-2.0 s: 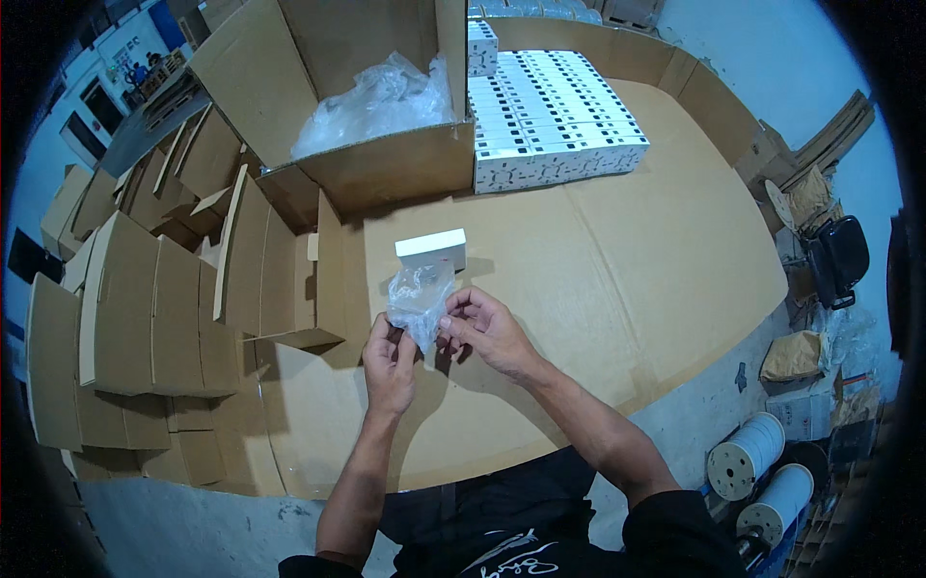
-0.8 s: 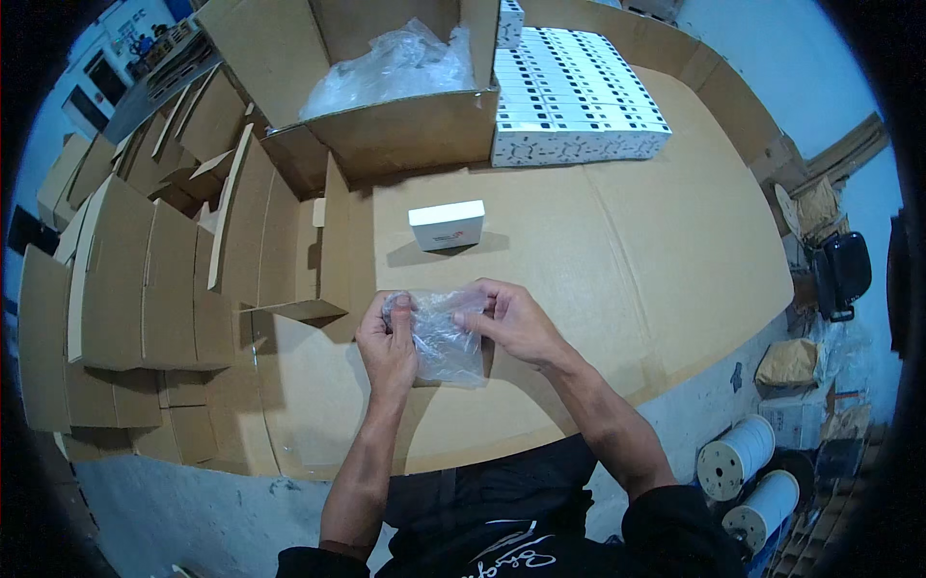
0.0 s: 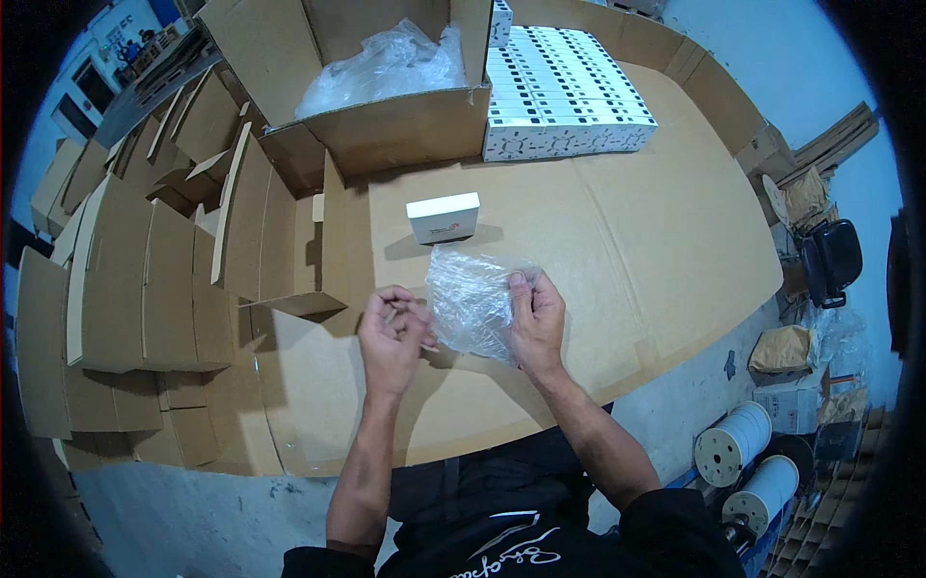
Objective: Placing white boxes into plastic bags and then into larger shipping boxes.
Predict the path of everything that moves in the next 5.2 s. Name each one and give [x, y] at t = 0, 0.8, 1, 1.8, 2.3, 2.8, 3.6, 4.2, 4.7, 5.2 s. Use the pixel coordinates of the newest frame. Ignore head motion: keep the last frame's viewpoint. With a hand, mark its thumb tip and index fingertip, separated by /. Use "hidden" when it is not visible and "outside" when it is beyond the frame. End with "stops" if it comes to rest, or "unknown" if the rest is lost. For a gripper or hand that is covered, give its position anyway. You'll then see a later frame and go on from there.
clear plastic bag: [473, 302] [461, 325] [448, 323] [443, 324] [441, 325] [448, 297] [436, 293] [445, 306] [452, 288] [437, 278]
left hand: [424, 305]/[412, 297] [422, 285]/[426, 291] [387, 286]/[394, 292] [454, 334]/[433, 313] [461, 343]/[431, 300] [457, 335]/[425, 297] [451, 314]/[424, 276] [457, 318]/[428, 278] [456, 323]/[431, 279] [443, 307]/[417, 271]
right hand: [514, 275]/[502, 287] [494, 287]/[489, 299] [487, 291]/[486, 304] [463, 311]/[464, 297] [445, 337]/[417, 305] [487, 209]/[471, 166] [452, 274]/[442, 248] [465, 293]/[432, 280] [492, 205]/[473, 177] [475, 223]/[474, 190]

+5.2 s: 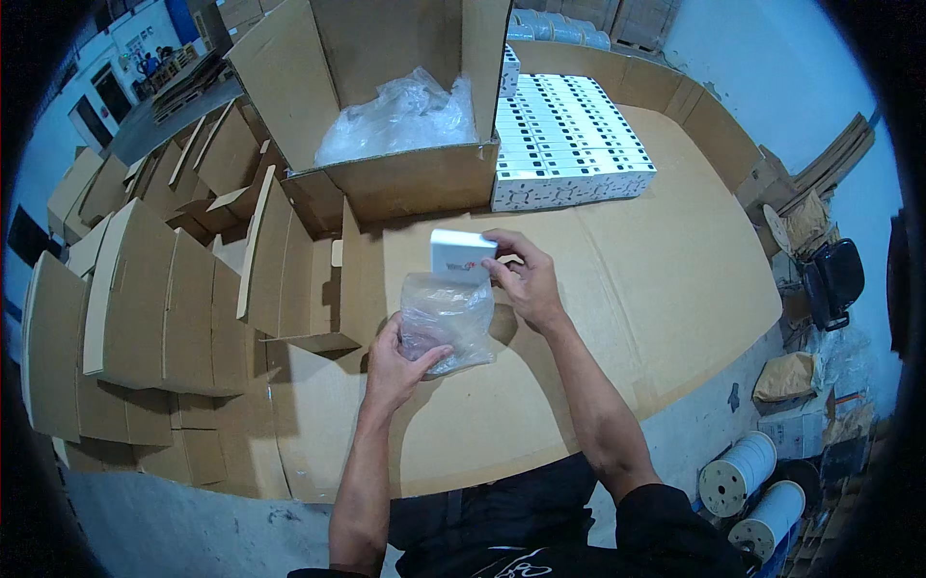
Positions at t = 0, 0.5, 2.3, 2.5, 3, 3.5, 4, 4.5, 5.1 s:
clear plastic bag: [446, 322] [445, 325] [443, 291] [442, 280] [444, 279] [445, 289] [448, 287] [445, 287] [462, 288]
small white box with logo: [463, 256] [468, 244] [446, 295] [445, 289] [451, 287] [450, 292] [453, 292] [450, 292] [464, 290]
left hand: [451, 349]/[427, 315] [449, 349]/[429, 318] [401, 271]/[404, 272] [392, 267]/[394, 265] [431, 283]/[417, 259] [432, 280]/[433, 273] [426, 274]/[418, 279] [414, 270]/[405, 271] [446, 297]/[445, 278]
right hand: [482, 271]/[482, 240] [504, 255]/[514, 243] [490, 258]/[485, 259] [479, 269]/[480, 247] [467, 285]/[463, 256] [469, 283]/[460, 275] [480, 267]/[484, 251] [472, 291]/[465, 272] [477, 289]/[469, 270]

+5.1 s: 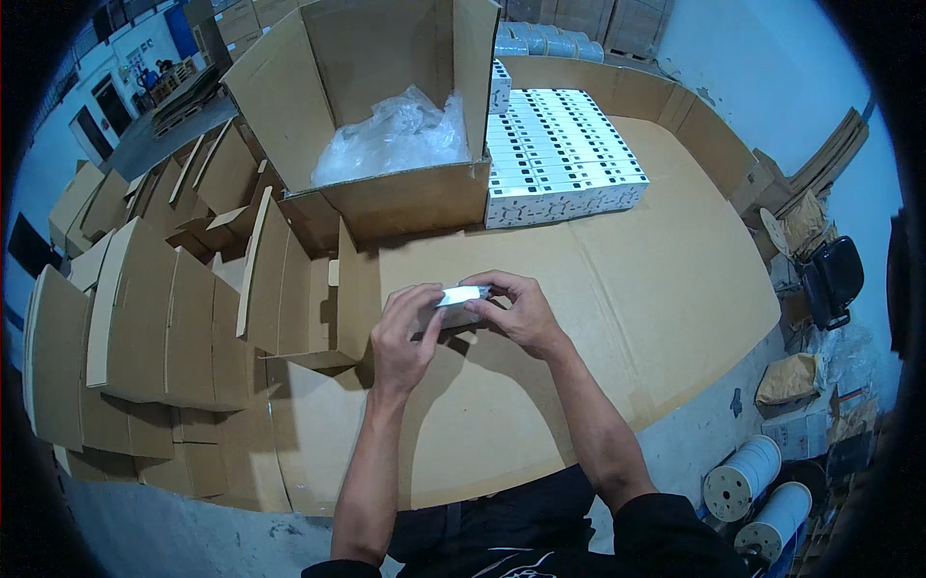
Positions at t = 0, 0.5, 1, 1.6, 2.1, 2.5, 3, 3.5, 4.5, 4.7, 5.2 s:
clear plastic bag: [456, 305] [436, 295] [322, 200] [318, 228] stops
small white box with logo: [457, 306] [437, 294] [324, 202] [318, 230] stops
small white box with logo: hidden hidden hidden hidden hidden hidden [476, 101] [480, 100] [444, 266] stops
left hand: [440, 313]/[439, 295] [427, 322]/[408, 293] [440, 363]/[430, 336] [442, 361]/[432, 335] [437, 362]/[428, 337] [427, 366]/[424, 343] [410, 369]/[411, 347] [407, 370]/[409, 346] [420, 277]/[409, 256] [428, 280]/[406, 251] [426, 291]/[412, 266]
right hand: [470, 305]/[463, 286] [470, 285]/[459, 269] [363, 203]/[357, 188] [344, 218]/[337, 205] [344, 229]/[343, 214] [506, 99]/[502, 86] [494, 105]/[498, 78] [493, 101]/[500, 82] [470, 288]/[466, 269] [467, 285]/[470, 266] [468, 288]/[475, 254]

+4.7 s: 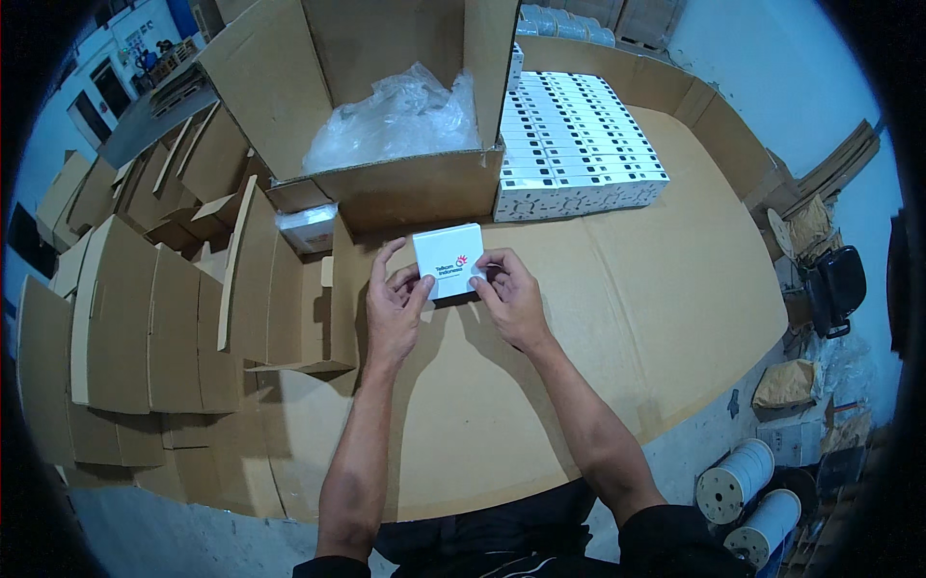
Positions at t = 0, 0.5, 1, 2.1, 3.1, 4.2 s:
clear plastic bag: hidden hidden hidden [398, 14] [467, 340] [468, 370]
left hand: [431, 277]/[407, 244] [428, 289]/[414, 260] [391, 97]/[385, 96] [361, 19]/[351, 20] [426, 311]/[430, 311] [438, 323]/[440, 327]
right hand: [473, 283]/[476, 262] [474, 286]/[483, 250] [498, 291]/[497, 253] [500, 286]/[500, 263] [487, 309]/[486, 309] [476, 341]/[474, 331]

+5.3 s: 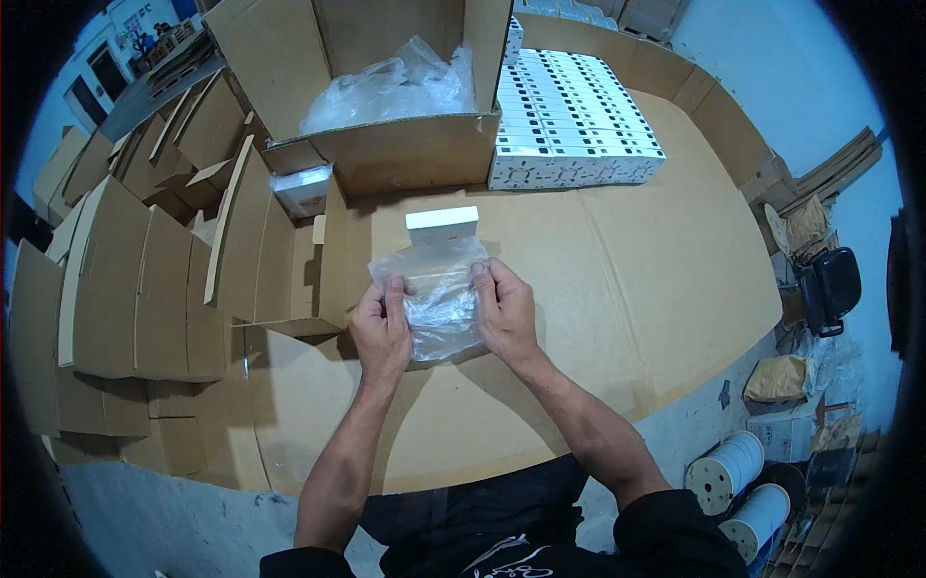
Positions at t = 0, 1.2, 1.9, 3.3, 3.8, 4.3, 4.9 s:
small white box with logo: [443, 230] [443, 230] [443, 230] [443, 230] [443, 230] [445, 231] [467, 193]
clear plastic bag: [435, 299] [449, 298] [452, 309] [442, 311] [451, 301] [450, 290] [449, 294]
left hand: [399, 277]/[406, 285] [453, 317]/[437, 295] [450, 333]/[437, 301] [453, 331]/[432, 288] [449, 337]/[429, 289] stops
right hand: [475, 265]/[474, 284] [479, 268]/[480, 272] [484, 282]/[485, 263] [449, 289]/[453, 285] [464, 248]/[440, 221] [479, 230]/[465, 201] [502, 208]/[513, 192]

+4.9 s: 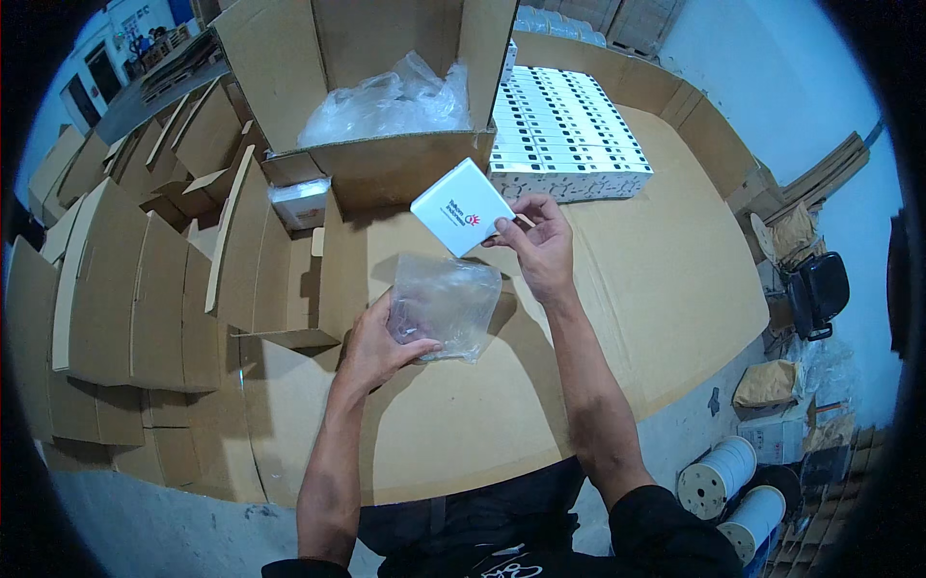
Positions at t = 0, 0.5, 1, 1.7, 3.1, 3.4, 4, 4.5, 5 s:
small white box with logo: [463, 208] [453, 218] [451, 263] [432, 281] stops
clear plastic bag: [444, 306] [441, 305] [434, 308] [428, 317] [419, 279] stops
left hand: [440, 346]/[422, 295] [440, 344]/[420, 294] [434, 340]/[412, 293] [417, 290]/[407, 277] [416, 280]/[403, 261] [414, 280]/[412, 269] [410, 275]/[409, 275] [398, 266]/[387, 276] [395, 279]/[373, 282]
right hand: [498, 222]/[507, 207] [497, 228]/[507, 219] [488, 245]/[496, 238] [471, 267]/[472, 268] [447, 287]/[438, 253] [451, 274]/[438, 266] [456, 273]/[454, 272] [474, 262]/[467, 248] [459, 284]/[449, 262]

